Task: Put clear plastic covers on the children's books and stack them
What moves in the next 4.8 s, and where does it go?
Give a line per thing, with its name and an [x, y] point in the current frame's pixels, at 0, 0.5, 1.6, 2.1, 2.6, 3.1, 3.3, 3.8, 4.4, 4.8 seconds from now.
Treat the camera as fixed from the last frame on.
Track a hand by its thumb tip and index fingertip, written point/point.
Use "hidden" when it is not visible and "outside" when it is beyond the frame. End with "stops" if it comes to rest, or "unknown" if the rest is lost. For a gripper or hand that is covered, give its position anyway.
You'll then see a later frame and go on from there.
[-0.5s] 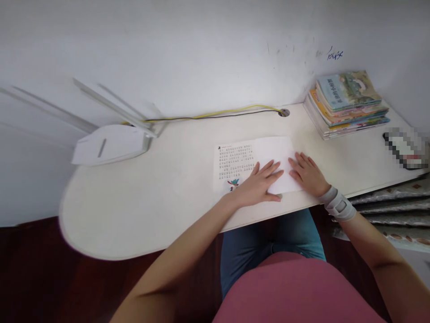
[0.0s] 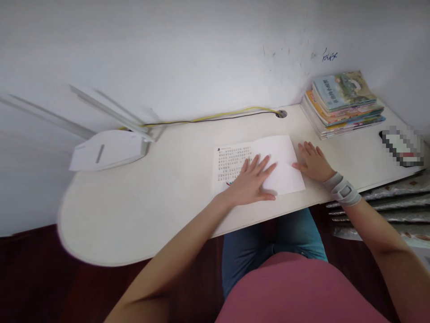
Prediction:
yellow children's picture book: [257, 166] [261, 167] [271, 167] [270, 168] [290, 163] [293, 165] [294, 166] [286, 167] [284, 166] [280, 167]
clear plastic book cover: [265, 167] [265, 168] [269, 168] [265, 170] [267, 174] [267, 171] [268, 171] [263, 171] [250, 175] [245, 176]
left hand: [275, 199]/[274, 165] [281, 189]/[278, 161] [295, 184]/[286, 157] [233, 163]/[227, 156] [270, 155]/[278, 155] [276, 174]/[270, 162] [278, 175]/[268, 162] [277, 177]/[268, 161] [251, 186]/[246, 168] [253, 187]/[243, 168]
right hand: [292, 165]/[298, 147] [291, 167]/[293, 151] [297, 180]/[299, 163] [299, 180]/[292, 169] [314, 162]/[304, 155] [317, 165]/[312, 156] [318, 164]/[310, 155] [271, 164]/[263, 146] [259, 171]/[250, 159] [247, 176]/[239, 162]

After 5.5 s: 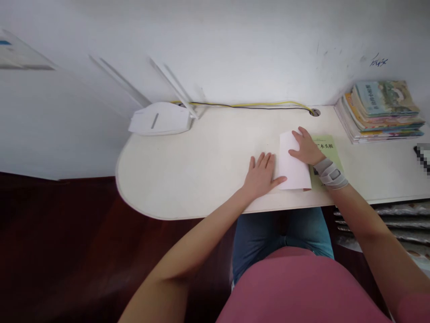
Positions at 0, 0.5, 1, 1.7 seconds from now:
left hand: [285, 178]/[274, 156] [286, 179]/[272, 155] [287, 179]/[272, 155] [278, 146]/[269, 136]
right hand: [288, 152]/[291, 132] [288, 155]/[292, 141] [289, 157]/[291, 147] [287, 156]/[290, 149]

